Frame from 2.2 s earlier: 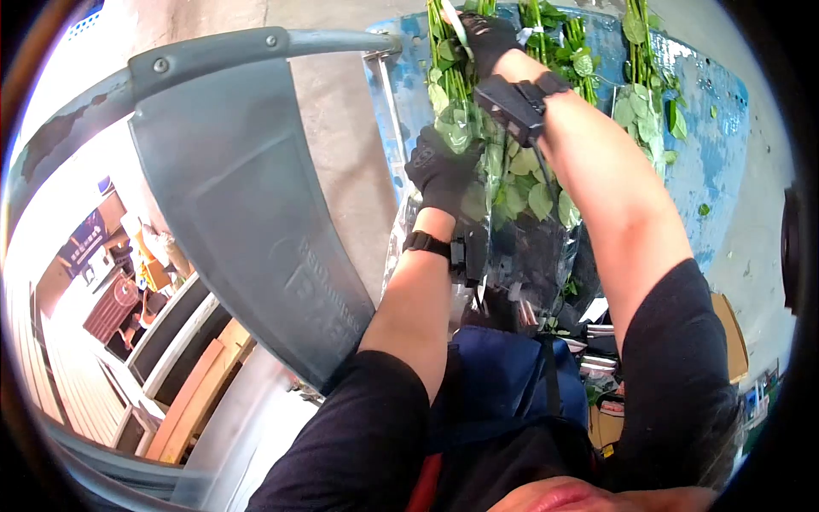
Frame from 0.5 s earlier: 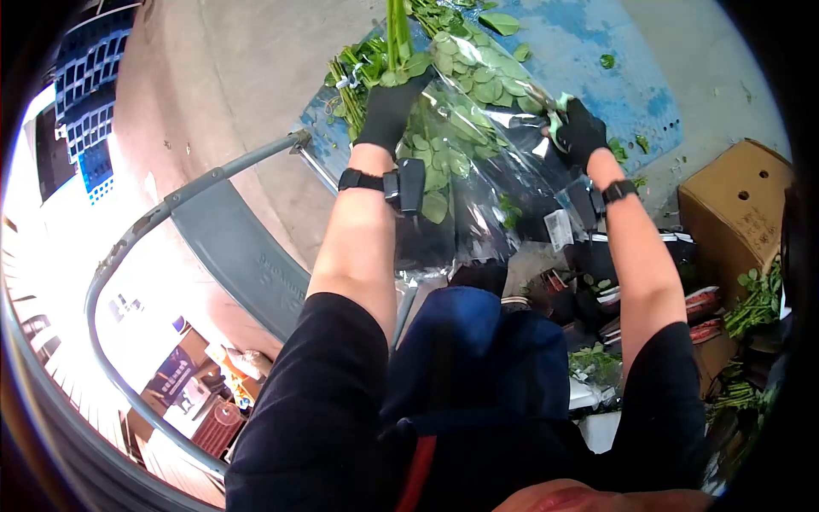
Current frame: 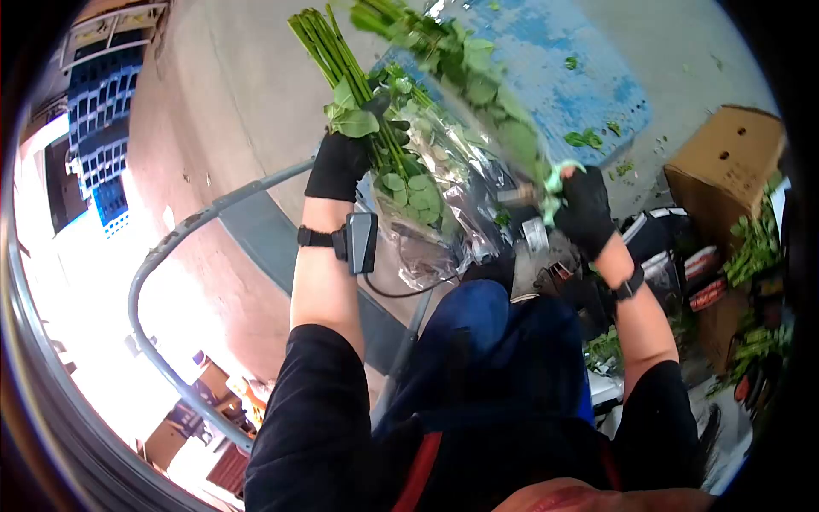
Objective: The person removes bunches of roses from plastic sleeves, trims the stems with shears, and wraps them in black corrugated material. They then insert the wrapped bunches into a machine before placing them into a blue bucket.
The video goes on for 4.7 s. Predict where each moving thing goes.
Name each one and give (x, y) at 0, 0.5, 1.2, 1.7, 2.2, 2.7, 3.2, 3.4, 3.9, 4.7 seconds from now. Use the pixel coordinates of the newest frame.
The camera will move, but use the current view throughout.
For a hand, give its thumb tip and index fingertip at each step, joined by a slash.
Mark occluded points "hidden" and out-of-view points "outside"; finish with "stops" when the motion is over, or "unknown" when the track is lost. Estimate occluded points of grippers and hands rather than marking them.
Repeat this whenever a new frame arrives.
mint-green handled shears: (554, 189) (639, 467) outside hidden hidden hidden hidden hidden outside outside
rose bunch in black corrugated wrap: (390, 166) (585, 402) (692, 477) (706, 448) (742, 405) (725, 406) (717, 466) hidden (695, 449) (696, 489)
rose bunch in black corrugated wrap: (467, 83) (634, 425) (661, 507) (683, 496) (720, 463) (711, 450) (700, 489) hidden (687, 465) (694, 478)
clear plastic sleeve: (416, 224) outside outside outside hidden outside outside (607, 456) hidden hidden
clear plastic sleeve: (505, 134) (638, 441) outside outside hidden hidden hidden hidden outside (555, 463)
right hand: (553, 199)/(557, 182) (615, 444)/(637, 435) outside (504, 485)/(506, 483) outside outside outside (592, 475)/(586, 472) outside (539, 498)/(550, 497)

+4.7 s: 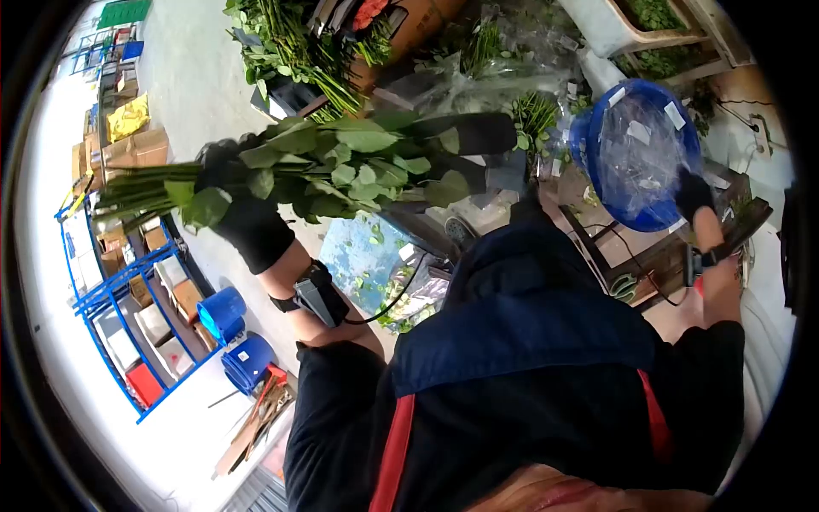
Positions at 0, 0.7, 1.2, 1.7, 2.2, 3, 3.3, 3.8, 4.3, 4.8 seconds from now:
rose bunch in black corrugated wrap: (339, 179) (449, 102) hidden hidden hidden hidden hidden hidden hidden hidden
rose bunch in black corrugated wrap: (365, 141) (434, 88) hidden hidden hidden hidden hidden hidden hidden hidden
rose bunch in black corrugated wrap: hidden (406, 287) (406, 287) (408, 294) (401, 302) (370, 305) (382, 294) (373, 293) (397, 294) (420, 255)
clear plastic sleeve: hidden (413, 281) (413, 281) (420, 289) (407, 302) (390, 313) (413, 298) (380, 295) (386, 281) (493, 220)
white stem tie: hidden hidden hidden hidden hidden hidden (355, 321) (363, 309) (374, 292) (418, 241)
left hand: (205, 169)/(218, 156) (391, 220)/(387, 217) (417, 314)/(420, 315) (389, 317)/(376, 318) (365, 319)/(364, 314) (349, 322)/(347, 319) (360, 308)/(355, 308) (358, 312)/(350, 308) (380, 296)/(367, 286) (427, 259)/(423, 248)
right hand: (677, 187)/(680, 163) (476, 116)/(464, 106) (403, 178)/(411, 171) (390, 287)/(380, 282) (380, 300)/(375, 306) (369, 320)/(365, 324) (404, 301)/(404, 300) (332, 311)/(329, 303) (340, 297)/(341, 289) (428, 193)/(441, 197)

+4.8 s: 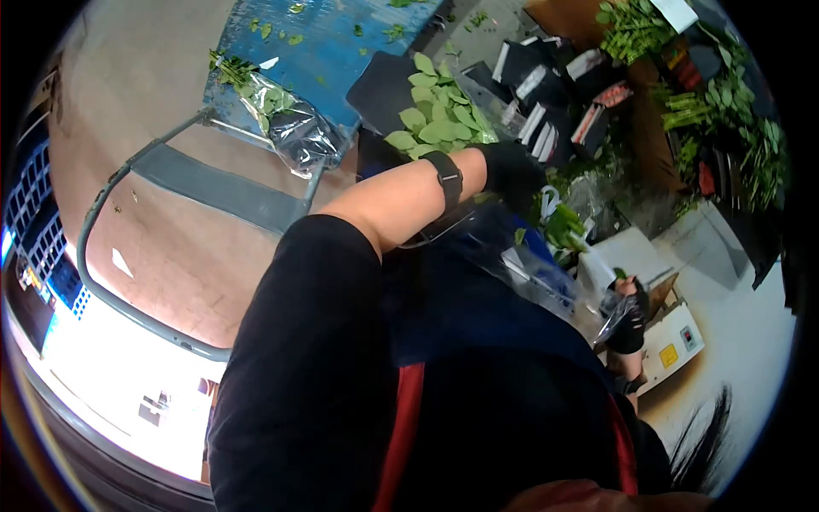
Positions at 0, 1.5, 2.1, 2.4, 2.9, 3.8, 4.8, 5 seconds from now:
rose bunch in black corrugated wrap: (448, 122) (623, 205) (636, 214) (633, 221) (627, 154) hidden hidden hidden
rose bunch in black corrugated wrap: (275, 109) hidden hidden hidden hidden (271, 111) (447, 4) (584, 62)
clear plastic sleeve: (557, 282) (546, 316) (551, 306) (551, 306) (551, 306) hidden hidden hidden
clear plastic sleeve: (301, 132) hidden hidden hidden hidden (302, 137) (428, 102) (526, 160)
white stem tie: (549, 202) (627, 262) (614, 277) (609, 283) hidden hidden outside (707, 57)
left hand: (520, 211)/(525, 193) (623, 260)/(618, 247) (609, 260)/(612, 253) (606, 257)/(610, 252) (626, 221)/(626, 211) (277, 90)/(248, 108) (406, 60)/(392, 25) (553, 156)/(556, 100)
right hand: (627, 276)/(619, 285) (566, 340)/(580, 334) (617, 292)/(623, 284) (607, 296)/(610, 294) (548, 327)/(556, 316) (505, 161)/(506, 147) (394, 58)/(397, 14) (550, 137)/(580, 112)

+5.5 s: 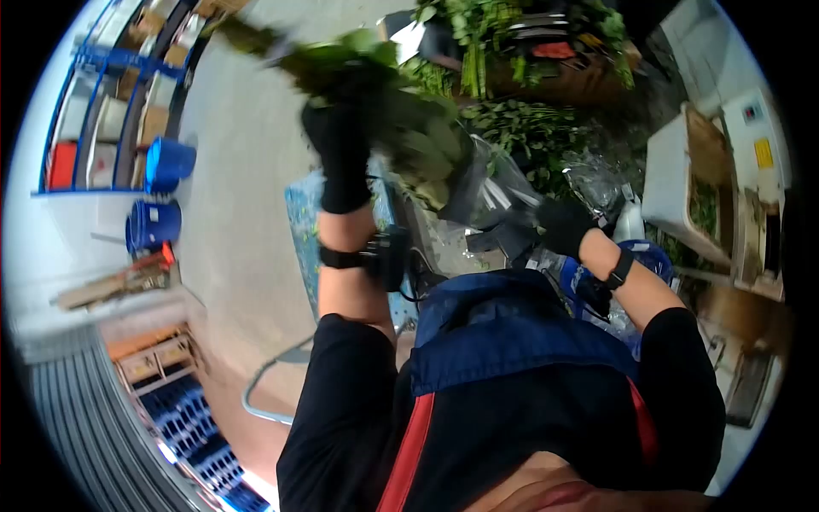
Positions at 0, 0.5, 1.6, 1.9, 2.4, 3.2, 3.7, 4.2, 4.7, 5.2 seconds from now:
rose bunch in black corrugated wrap: (403, 134) (584, 105) (449, 147) (463, 131) (677, 120) (623, 105) (577, 133) (531, 116) (525, 127) (611, 138)
clear plastic sleeve: (486, 186) (642, 292) (645, 279) (645, 279) hidden hidden hidden hidden hidden hidden
white stem tie: (279, 51) hidden (561, 192) hidden hidden hidden hidden hidden hidden hidden
left hand: (353, 81)/(359, 81) (601, 93)/(596, 79) (500, 183)/(492, 171) (498, 154)/(498, 137) (703, 96)/(716, 102) (603, 128)/(602, 117) (549, 141)/(550, 143) (512, 122)/(503, 108) (498, 131)/(495, 121) (591, 147)/(582, 139)
right hand: (543, 226)/(543, 223) (669, 257)/(673, 249) (619, 222)/(610, 220) (689, 298)/(686, 299) (651, 170)/(654, 149) (743, 123)/(752, 111) (698, 107)/(710, 104) (555, 201)/(553, 204) (638, 175)/(639, 168) (742, 124)/(747, 115)

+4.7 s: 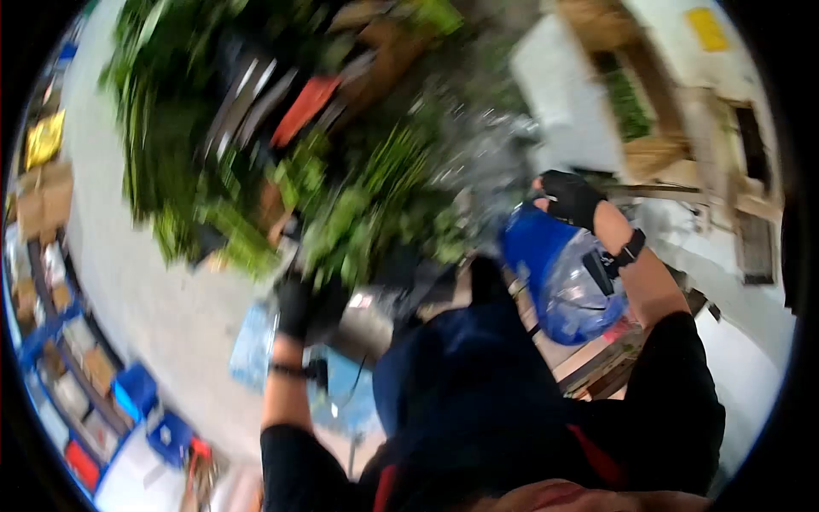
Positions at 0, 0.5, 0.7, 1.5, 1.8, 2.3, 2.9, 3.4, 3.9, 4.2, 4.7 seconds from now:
rose bunch in black corrugated wrap: (352, 237) (427, 247) (407, 223) (561, 153) (625, 218) (657, 207) (709, 138) (669, 165) (596, 177) (335, 259) (282, 383)
left hand: (327, 282)/(316, 266) (448, 340)/(429, 311) (434, 301)/(410, 284) (609, 326)/(607, 300) (476, 188)/(459, 144) (697, 302)/(690, 289) (769, 169)/(757, 156) (727, 180)/(719, 170) (653, 256)/(642, 205) (316, 431)/(289, 407) (289, 407)/(277, 407)
right hand: (542, 205)/(538, 185) outside outside (658, 327)/(635, 274) (666, 392)/(663, 348) (714, 343)/(712, 317) (760, 195)/(751, 180) (731, 229)/(731, 216) (644, 266)/(641, 244) (420, 404)/(392, 334) (373, 361)/(367, 343)

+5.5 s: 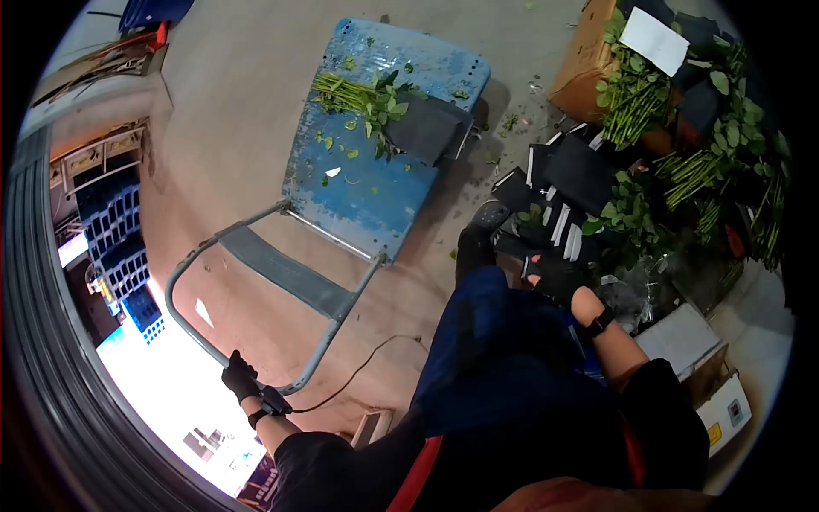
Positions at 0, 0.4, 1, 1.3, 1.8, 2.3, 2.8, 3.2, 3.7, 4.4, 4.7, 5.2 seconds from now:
blue platform cart with grey handle: (377, 141) (389, 112) (417, 88) (462, 85) stops
rose bunch in black corrugated wrap: (614, 198) (614, 198) (614, 198) (614, 198) (605, 241) (672, 366) (645, 455) (640, 437) (656, 464) (656, 430) (665, 320) (397, 104)
left hand: (237, 351)/(240, 361) (220, 315)/(221, 325) (210, 291)/(203, 302) (571, 206)/(580, 197) (599, 235)/(602, 220) (663, 388)/(670, 381) (646, 477)/(647, 467) (647, 455)/(649, 446) (663, 481)/(666, 474) (661, 470)/(667, 450) (640, 381)/(648, 364) (394, 140)/(403, 148)
right hand: (532, 281)/(535, 261) (535, 266)/(539, 249) (585, 272)/(583, 269) (604, 275)/(597, 272) (618, 296)/(620, 288) (649, 428)/(655, 410) (618, 480)/(623, 472) (622, 463)/(621, 450) (640, 492)/(645, 486) (627, 453)/(634, 443) (653, 430)/(670, 407) (572, 295)/(570, 300)

